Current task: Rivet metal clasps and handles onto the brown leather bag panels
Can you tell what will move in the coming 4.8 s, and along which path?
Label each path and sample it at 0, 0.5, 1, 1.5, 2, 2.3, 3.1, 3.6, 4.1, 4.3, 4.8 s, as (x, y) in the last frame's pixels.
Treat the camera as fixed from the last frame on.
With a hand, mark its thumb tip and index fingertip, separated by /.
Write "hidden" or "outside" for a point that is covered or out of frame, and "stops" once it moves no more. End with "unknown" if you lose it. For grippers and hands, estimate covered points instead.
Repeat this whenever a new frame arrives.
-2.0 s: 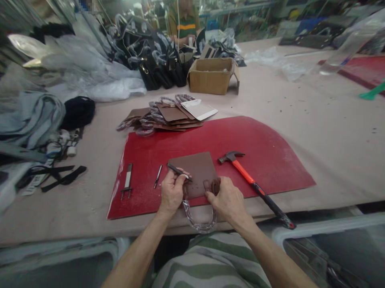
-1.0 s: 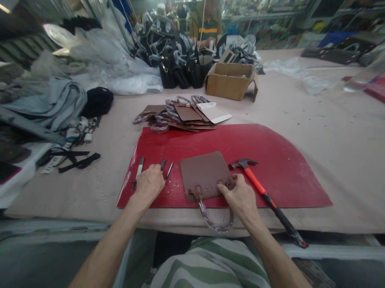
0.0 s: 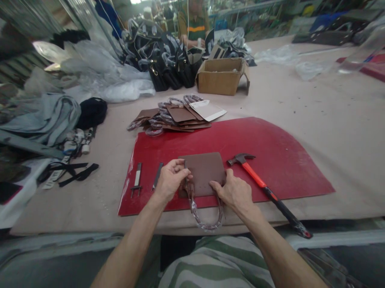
dark flat metal punch: (158, 176) (158, 176) (158, 176) (158, 176) (148, 175) (143, 175) (195, 175) (200, 183) (202, 184) stops
thin round metal punch: (184, 171) (194, 175) (166, 172) (164, 178) stops
left hand: (189, 169)/(185, 165) (197, 175)/(195, 175) (165, 173)/(165, 169) (158, 172)/(154, 173) (159, 171)/(153, 175) (151, 172)/(147, 170) (196, 179)/(193, 172) (199, 186)/(198, 182) (200, 187)/(199, 182) (200, 187)/(201, 183) (201, 185)/(202, 182)

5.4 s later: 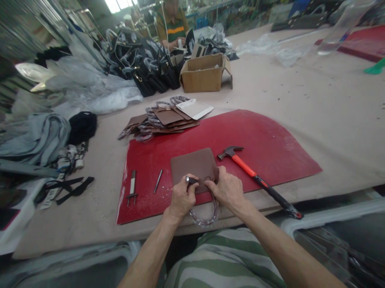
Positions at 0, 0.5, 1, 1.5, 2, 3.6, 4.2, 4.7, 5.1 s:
claw hammer with orange and black handle: (252, 174) (252, 174) (252, 174) (252, 174) (247, 167) (244, 166) (250, 173) stops
dark flat metal punch: (192, 181) (192, 178) (191, 177) (193, 178) (194, 180) (198, 179) (149, 166) (145, 181) (145, 181)
thin round metal punch: (158, 181) (158, 181) (158, 181) (158, 181) (158, 181) (158, 181) (159, 177) (161, 173) (163, 174)
left hand: (194, 183)/(197, 180) (195, 181)/(197, 180) (194, 181)/(196, 178) (195, 181)/(198, 179) (197, 182)/(199, 180) (198, 182)/(204, 176) (158, 168)/(157, 166) (160, 175)/(157, 178) (166, 171)/(164, 175)
right hand: (209, 180)/(217, 175) (208, 180)/(218, 175) (208, 180)/(217, 175) (209, 181)/(218, 175) (238, 172)/(242, 167) (242, 167)/(237, 165) (213, 181)/(219, 176) stops

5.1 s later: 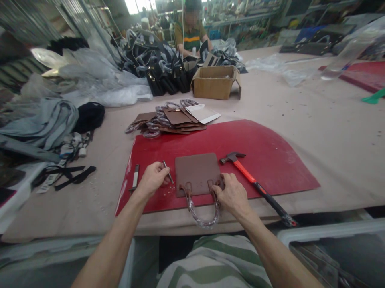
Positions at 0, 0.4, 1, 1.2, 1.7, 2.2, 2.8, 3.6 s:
claw hammer with orange and black handle: (253, 181) (253, 181) (253, 181) (253, 181) (252, 181) (254, 173) (238, 187) (241, 185)
thin round metal punch: (168, 172) (191, 175) (195, 178) (198, 180) stops
left hand: (171, 169)/(169, 173) (196, 173)/(194, 173) (196, 180)/(198, 180) (199, 183)/(201, 183) stops
right hand: (216, 185)/(221, 180) (216, 186)/(221, 180) (216, 186)/(221, 183) (218, 186)/(222, 182) (248, 183)/(249, 181) (242, 176)/(248, 188) (236, 188)/(241, 195) (236, 186)/(239, 192)

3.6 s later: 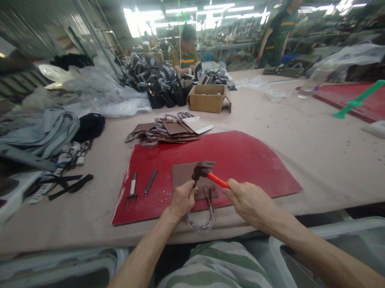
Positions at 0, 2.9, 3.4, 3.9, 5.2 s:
brown leather panel with metal clasp: hidden (144, 122) (146, 127) (166, 134) (189, 172)
claw hammer with orange and black handle: (231, 187) hidden hidden (232, 178) (235, 182)
thin round metal punch: (195, 185) (155, 178) stops
left hand: (193, 187)/(197, 186) (151, 137)/(148, 134) (154, 131)/(150, 131) (174, 150)/(175, 144) (204, 212)/(212, 206)

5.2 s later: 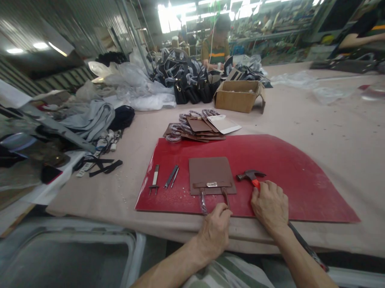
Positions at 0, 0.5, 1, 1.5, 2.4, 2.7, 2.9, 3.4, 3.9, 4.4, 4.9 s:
claw hammer with orange and black handle: (264, 194) (263, 193) (260, 189) (262, 192) (262, 190) (269, 205) stops
two-pronged metal punch: (155, 179) (155, 179) (156, 177) (156, 169) (176, 183) (175, 183) (172, 185) (170, 193) (170, 200) (173, 200) (166, 194)
left hand: (225, 221)/(235, 216) (179, 187)/(182, 185) (159, 179)/(154, 180) (161, 169)/(157, 167) (180, 184)/(181, 181) (181, 185)/(181, 181) (180, 185)/(180, 181) (182, 191)/(181, 187) (183, 196)/(183, 191) (185, 198)/(185, 192) (180, 192)/(178, 188)
right hand: (257, 188)/(260, 187) (256, 188)/(259, 186) (255, 186)/(258, 184) (255, 187)/(258, 184) (255, 187)/(259, 182) (207, 211)/(209, 201) (205, 212)/(206, 211) (203, 217)/(203, 212) (204, 217)/(202, 214) (204, 220)/(202, 216) (205, 221)/(201, 218)

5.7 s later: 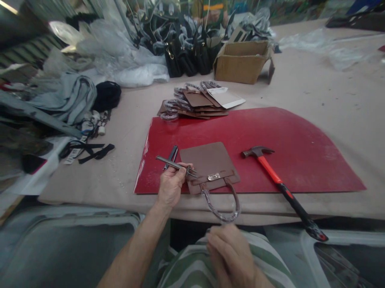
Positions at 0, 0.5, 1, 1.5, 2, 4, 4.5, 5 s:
brown leather panel with metal clasp: (209, 167) (209, 172) (216, 174) (212, 176) (213, 176) (215, 176) (217, 159) (216, 163)
two-pronged metal punch: (175, 166) (172, 171) (172, 175) (171, 180) (173, 186) (178, 181) (190, 155) (197, 168)
left hand: (186, 167)/(185, 165) (183, 173)/(182, 171) (183, 176)/(184, 174) (182, 180)/(182, 179) (188, 194)/(191, 190) (191, 189)/(193, 183) (196, 166)/(200, 163) (199, 175)/(203, 171)
right hand: (209, 243)/(200, 234) (215, 195)/(201, 194) (202, 211)/(196, 196) (202, 213)/(195, 196) (205, 213)/(197, 197) (205, 207)/(207, 218) (204, 178)/(202, 184) (212, 201)/(205, 199)

